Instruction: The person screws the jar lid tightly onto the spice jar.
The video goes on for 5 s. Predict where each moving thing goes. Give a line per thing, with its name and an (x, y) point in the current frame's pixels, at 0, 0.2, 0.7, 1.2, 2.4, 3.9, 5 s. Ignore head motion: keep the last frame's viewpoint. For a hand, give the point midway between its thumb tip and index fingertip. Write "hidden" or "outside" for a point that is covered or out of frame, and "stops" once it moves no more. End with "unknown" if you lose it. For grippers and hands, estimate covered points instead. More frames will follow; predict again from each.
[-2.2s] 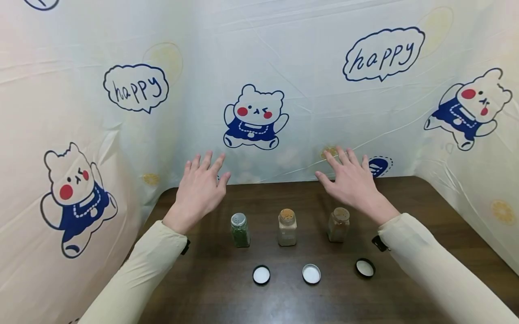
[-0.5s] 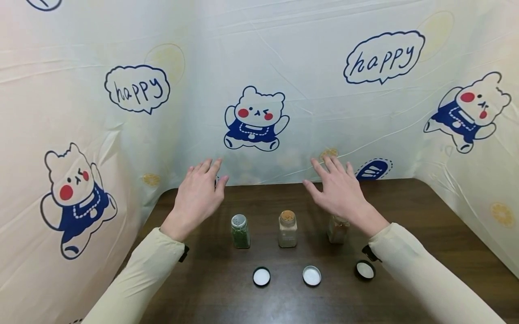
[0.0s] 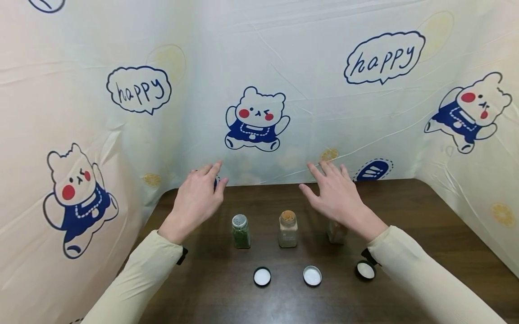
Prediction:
left hand: (216, 171) (215, 172) (214, 177) (215, 181) (217, 190) (223, 214) (227, 227)
right hand: (297, 175) (296, 176) (291, 181) (287, 184) (283, 192) (279, 203) (275, 220)

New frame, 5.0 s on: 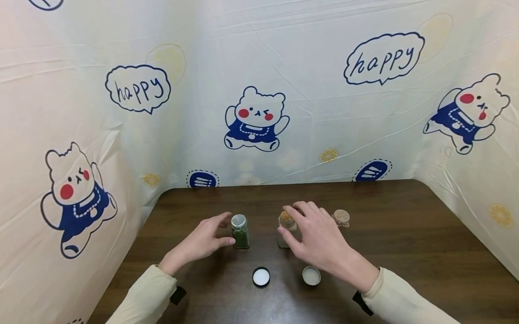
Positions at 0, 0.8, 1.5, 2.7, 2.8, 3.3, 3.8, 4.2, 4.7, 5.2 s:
left hand: (226, 227) (230, 233) (231, 241) (233, 241) stops
right hand: (274, 220) (267, 232) (263, 243) (253, 266) (252, 268) (251, 275) (251, 278) stops

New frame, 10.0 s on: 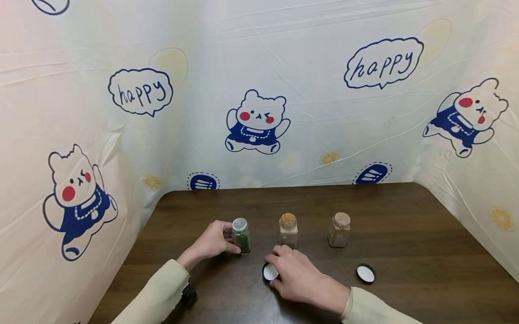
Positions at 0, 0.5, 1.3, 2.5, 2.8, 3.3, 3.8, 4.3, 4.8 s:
black jar lid with white liner: (270, 273) (271, 271) (271, 267) (269, 255) (268, 251) (266, 246) (264, 240) (262, 236) (259, 233)
right hand: (260, 275) (260, 272) (261, 269) (259, 255) (257, 251) (256, 246) (254, 240) (251, 237) (248, 233)

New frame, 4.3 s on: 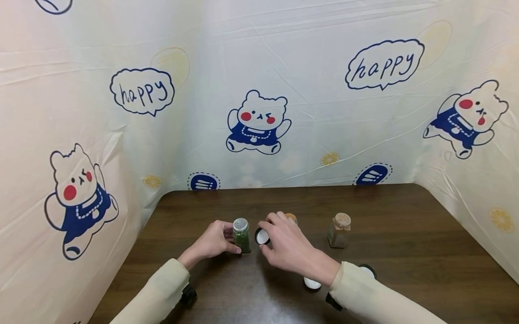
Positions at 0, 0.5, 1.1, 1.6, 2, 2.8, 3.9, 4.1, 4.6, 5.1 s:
black jar lid with white liner: (263, 236) (260, 233) (259, 231) (258, 231) (257, 231) (255, 229) (252, 227) (250, 226) (246, 225) (243, 224)
right hand: (252, 237) (249, 233) (248, 231) (246, 230) (245, 228) (243, 226) (238, 224) (237, 223) (233, 223) (231, 222)

